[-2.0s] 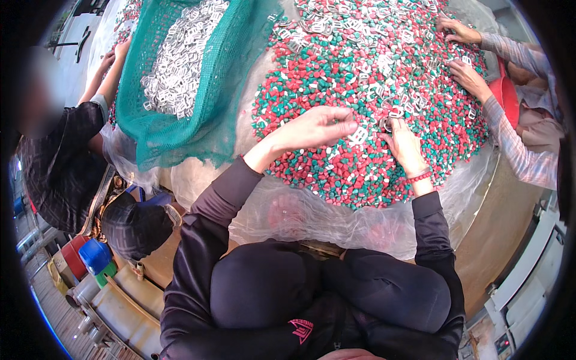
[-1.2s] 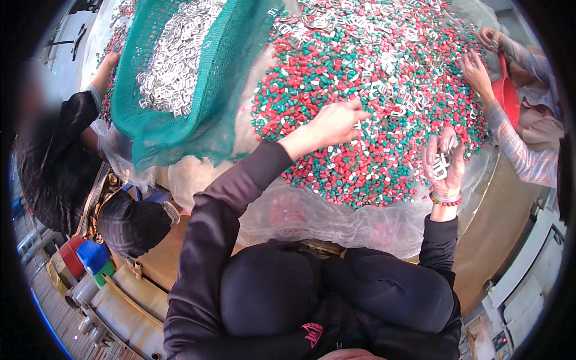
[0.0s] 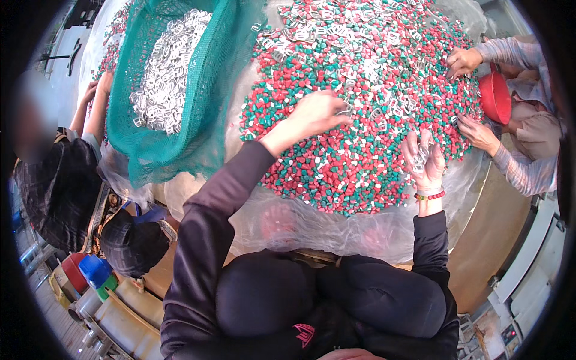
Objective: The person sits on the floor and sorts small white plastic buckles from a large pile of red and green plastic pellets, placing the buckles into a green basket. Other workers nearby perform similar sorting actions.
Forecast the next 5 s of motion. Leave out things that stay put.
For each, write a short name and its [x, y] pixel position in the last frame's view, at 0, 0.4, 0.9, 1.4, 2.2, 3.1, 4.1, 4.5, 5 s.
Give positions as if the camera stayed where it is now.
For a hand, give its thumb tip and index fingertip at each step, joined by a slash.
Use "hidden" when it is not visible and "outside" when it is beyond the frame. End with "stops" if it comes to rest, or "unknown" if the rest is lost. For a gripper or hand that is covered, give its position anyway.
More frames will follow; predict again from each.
handful of white buckles: hidden hidden [317, 102] [338, 114] hidden [219, 89] hidden hidden hidden
handful of white buckles: [419, 158] [386, 120] [387, 150] [381, 143] [400, 144] [401, 111] [411, 119] [351, 139] [376, 138]
left hand: [347, 122]/[336, 112] [327, 105]/[308, 99] [339, 107]/[330, 109] [348, 123]/[346, 120] [345, 126]/[340, 122] [195, 63]/[214, 59] [347, 144]/[351, 139] [332, 118]/[335, 113] [343, 103]/[343, 95]
right hand: [438, 143]/[426, 146] [384, 121]/[385, 111] [379, 139]/[376, 138] [373, 142]/[368, 129] [412, 126]/[398, 117] [400, 117]/[399, 100] [404, 119]/[413, 109] [345, 147]/[347, 136] [397, 128]/[387, 116]

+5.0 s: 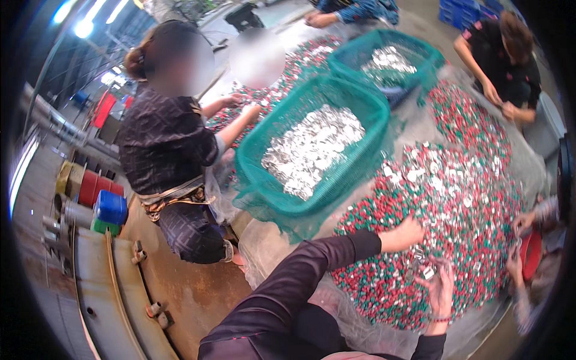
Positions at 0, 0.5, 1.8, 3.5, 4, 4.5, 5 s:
handful of white buckles: hidden hidden hidden [407, 246] [403, 248] [410, 227] hidden
handful of white buckles: [427, 270] hidden [417, 267] [411, 273] [425, 290] [438, 287] [430, 266]
left hand: [414, 238]/[416, 233] [416, 236]/[412, 242] [402, 229]/[412, 220] [413, 245]/[418, 246] [411, 242]/[415, 244] [428, 221]/[422, 229] [422, 236]/[417, 242]
right hand: [444, 266]/[440, 257] [438, 263]/[437, 250] [412, 273]/[417, 262] [411, 273]/[415, 268] [423, 281]/[416, 280] [441, 283]/[439, 276] [426, 266]/[431, 266]

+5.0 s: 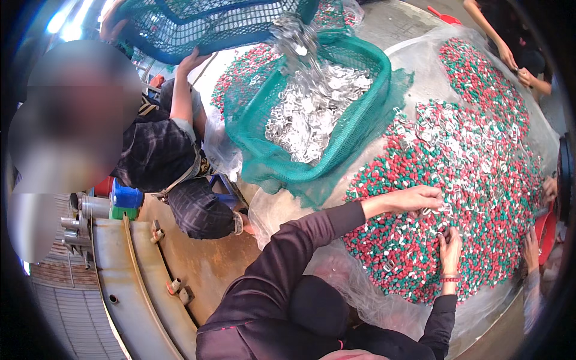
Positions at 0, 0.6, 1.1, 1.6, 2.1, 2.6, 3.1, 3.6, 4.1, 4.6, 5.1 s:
handful of white buckles: hidden hidden hidden [410, 198] [413, 209] [415, 220] [402, 188] [387, 156] [406, 185] [423, 216] [415, 219]
handful of white buckles: [445, 235] [446, 242] [447, 250] [452, 254] [457, 258] [462, 262] [465, 257] [469, 251] [473, 245] [429, 247] [426, 245]
left hand: [438, 202]/[433, 208] [408, 211]/[409, 205] [401, 203]/[402, 190] [422, 187]/[410, 196] [388, 270]/[391, 264] [428, 217]/[426, 222] [424, 239]/[423, 235] [395, 146]/[401, 147] [409, 161]/[405, 162] [425, 229]/[429, 227] [415, 224]/[420, 219]
right hand: [442, 235]/[447, 235] [458, 211]/[468, 201] [437, 245]/[446, 227] [434, 220]/[437, 223] [453, 237]/[459, 232] [470, 253]/[466, 252] [451, 177]/[452, 158] [429, 229]/[429, 228] [486, 237]/[474, 236] [435, 233]/[428, 226] [426, 227]/[422, 230]

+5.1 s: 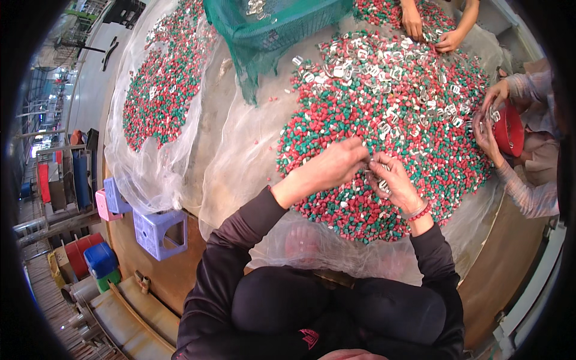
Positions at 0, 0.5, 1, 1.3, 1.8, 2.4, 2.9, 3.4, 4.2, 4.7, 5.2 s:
handful of white buckles: [358, 161] [350, 168] [343, 175] [359, 191] hidden hidden hidden hidden hidden hidden hidden
handful of white buckles: [383, 183] [400, 184] [419, 185] [359, 191] hidden hidden hidden hidden hidden hidden hidden
bunch of silvery white buckles: hidden hidden hidden hidden hidden hidden hidden hidden [340, 162] [354, 157] [348, 135]
left hand: [360, 167]/[364, 159] [350, 179]/[355, 174] [346, 157]/[360, 167] [360, 160]/[373, 171] outside [331, 76]/[310, 60] [363, 175]/[370, 160] [368, 157]/[366, 143] [341, 136]/[348, 153] [359, 168]/[354, 163] [362, 144]/[358, 140]
right hand: [374, 164]/[372, 169] [360, 178]/[351, 173] [432, 164]/[417, 169] [369, 188]/[362, 174] [425, 168]/[419, 154] [405, 177]/[404, 156] [386, 173]/[387, 165] [395, 171]/[392, 163] [390, 181]/[388, 179] [410, 174]/[406, 168] [378, 184]/[382, 182]

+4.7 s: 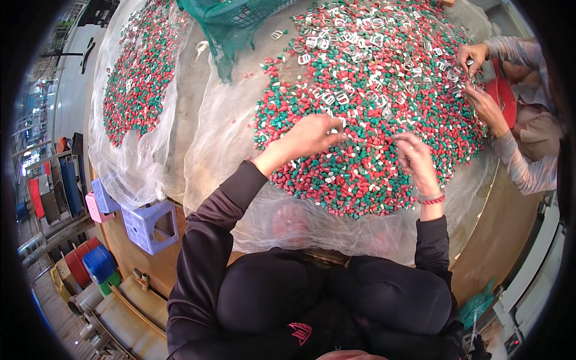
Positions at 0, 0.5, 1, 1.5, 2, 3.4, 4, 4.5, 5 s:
bunch of silvery white buckles: [337, 128] [328, 104] [309, 102] [311, 100] [313, 99] hidden hidden [318, 95] [323, 108]
left hand: [343, 139]/[336, 134] [343, 113]/[339, 109] [319, 89]/[323, 100] [328, 117]/[322, 106] [329, 105]/[326, 101] [332, 119]/[332, 105] [340, 90]/[336, 87] [325, 82]/[341, 90] [351, 119]/[345, 109]
right hand: [398, 144]/[393, 137] [364, 155]/[369, 153] [373, 152]/[378, 142] [388, 156]/[391, 137] [381, 144]/[391, 150] [421, 134]/[415, 148] [408, 139]/[409, 137] [398, 118]/[396, 109] [380, 145]/[379, 140]

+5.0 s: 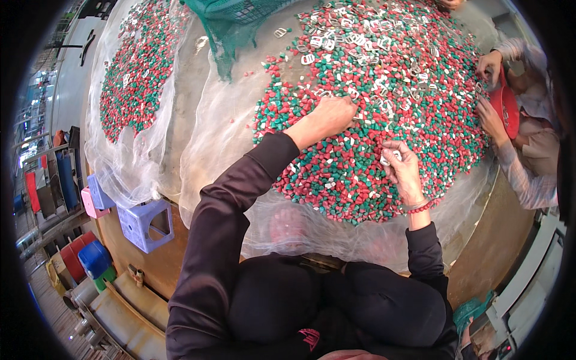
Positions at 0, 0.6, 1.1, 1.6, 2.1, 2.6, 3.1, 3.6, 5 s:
bunch of silvery white buckles: [328, 113] [334, 132] hidden hidden hidden hidden hidden hidden hidden
small stack of white buckles: [391, 157] [387, 147] [383, 153] [392, 152] [399, 144] [382, 153] [384, 158] [381, 161] hidden
left hand: [353, 123]/[348, 112] [347, 109]/[352, 132] [371, 155]/[363, 150] [379, 152]/[372, 147] [383, 149]/[380, 144] [370, 146]/[361, 146] [368, 153]/[363, 149] [367, 154]/[358, 151] [327, 150]/[330, 141]
right hand: [383, 152]/[382, 147] [387, 152]/[386, 147] [375, 156]/[377, 143] [387, 150]/[387, 148] [393, 144]/[399, 133] [377, 156]/[379, 147] [375, 158]/[375, 153] [375, 159]/[374, 156] [402, 117]/[403, 110]

